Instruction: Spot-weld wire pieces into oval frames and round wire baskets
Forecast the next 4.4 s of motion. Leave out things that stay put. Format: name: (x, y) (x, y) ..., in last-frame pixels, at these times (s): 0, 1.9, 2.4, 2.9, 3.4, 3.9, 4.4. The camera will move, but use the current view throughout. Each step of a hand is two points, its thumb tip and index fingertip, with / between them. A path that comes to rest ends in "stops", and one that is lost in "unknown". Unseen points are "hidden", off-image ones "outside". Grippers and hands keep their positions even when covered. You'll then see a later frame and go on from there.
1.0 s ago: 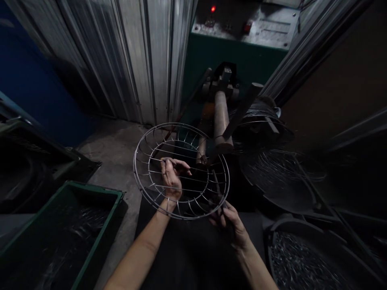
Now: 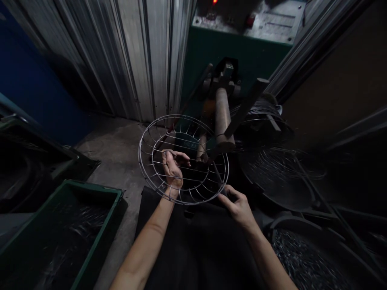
round wire basket: (184, 160) (180, 165) (182, 161) (183, 163) (181, 165) stops
left hand: (168, 150)/(174, 156) (176, 160)/(180, 161) (185, 163)/(182, 160) (184, 157)/(194, 158) (184, 160)/(190, 156) (187, 162)/(190, 154) (186, 160)/(188, 153)
right hand: (218, 194)/(224, 200) (269, 225)/(268, 222) (221, 169)/(220, 168) (218, 174)/(221, 174) (216, 162)/(217, 163) (220, 168)/(219, 166) (219, 165)/(219, 164)

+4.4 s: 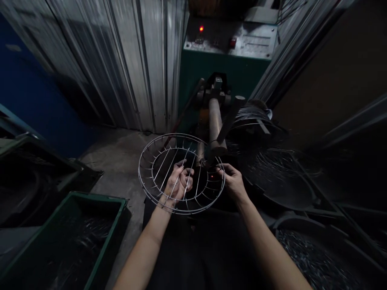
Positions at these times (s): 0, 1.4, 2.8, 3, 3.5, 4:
round wire basket: (181, 172) (182, 168) (182, 169) (182, 167) (183, 164) (184, 161)
left hand: (186, 165)/(187, 159) (185, 160)/(183, 154) (183, 156)/(185, 158) (182, 155)/(184, 158) (182, 152)/(184, 155) (181, 150)/(184, 153)

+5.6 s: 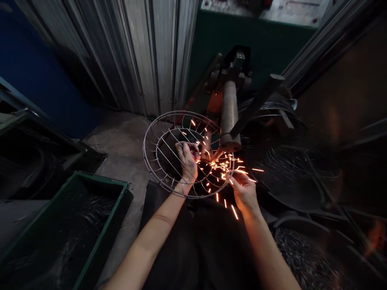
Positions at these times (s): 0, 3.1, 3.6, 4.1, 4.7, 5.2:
oval wire frame: hidden hidden hidden hidden (215, 219) (207, 213)

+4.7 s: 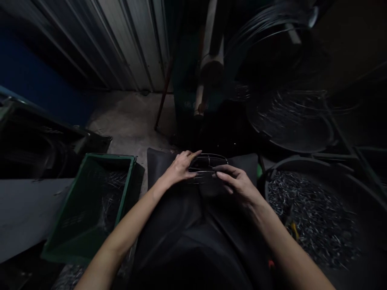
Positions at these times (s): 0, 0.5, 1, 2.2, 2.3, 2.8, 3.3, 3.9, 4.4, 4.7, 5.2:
oval wire frame: (207, 167) (200, 163) (202, 144) (197, 139) (196, 140) (195, 140) (194, 137) (193, 136) (194, 131) (194, 130) (195, 127)
left hand: (194, 173)/(200, 152) (187, 169)/(186, 146) (184, 151)/(188, 122) (182, 145)/(189, 125) (182, 145)/(189, 125) (181, 145)/(187, 125) (181, 144)/(187, 125) (181, 142)/(187, 125) (183, 136)/(187, 119) (182, 136)/(186, 118) (184, 131)/(188, 114)
right hand: (213, 171)/(209, 168) (198, 169)/(195, 157) (203, 151)/(196, 148) (199, 144)/(195, 136) (199, 144)/(194, 137) (198, 144)/(193, 138) (198, 143)/(194, 140) (199, 140)/(194, 139) (200, 134)/(195, 132) (199, 132)/(195, 131) (200, 127)/(195, 127)

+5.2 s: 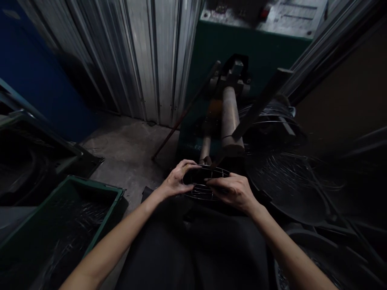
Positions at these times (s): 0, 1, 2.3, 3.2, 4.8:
oval wire frame: (207, 183) (207, 182) (207, 181) (206, 178) (215, 211)
left hand: (194, 183)/(201, 168) (194, 181)/(202, 166) (191, 185)/(201, 171) (192, 180)/(200, 166) (196, 209)/(199, 189)

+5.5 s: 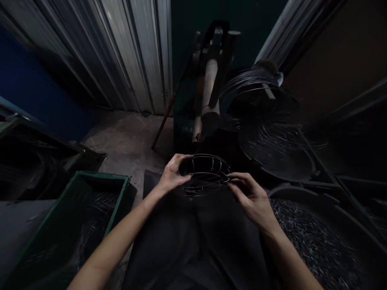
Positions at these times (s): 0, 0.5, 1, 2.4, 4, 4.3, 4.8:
pliers with yellow and black handles: hidden hidden hidden (306, 256) (319, 280) outside hidden
oval wire frame: (204, 173) (204, 183) (203, 181) (203, 186) (204, 186) (207, 185) (206, 178)
left hand: (189, 173)/(192, 157) (192, 183)/(198, 169) (191, 180)/(195, 166) (189, 187)/(190, 173) (188, 188)/(192, 173) (189, 186)/(193, 172) (189, 181)/(192, 166)
right hand: (228, 183)/(226, 176) (224, 191)/(210, 182) (234, 193)/(231, 179) (300, 262)/(295, 254) (310, 275)/(313, 274) (286, 259)/(284, 252) (286, 253)/(277, 254)

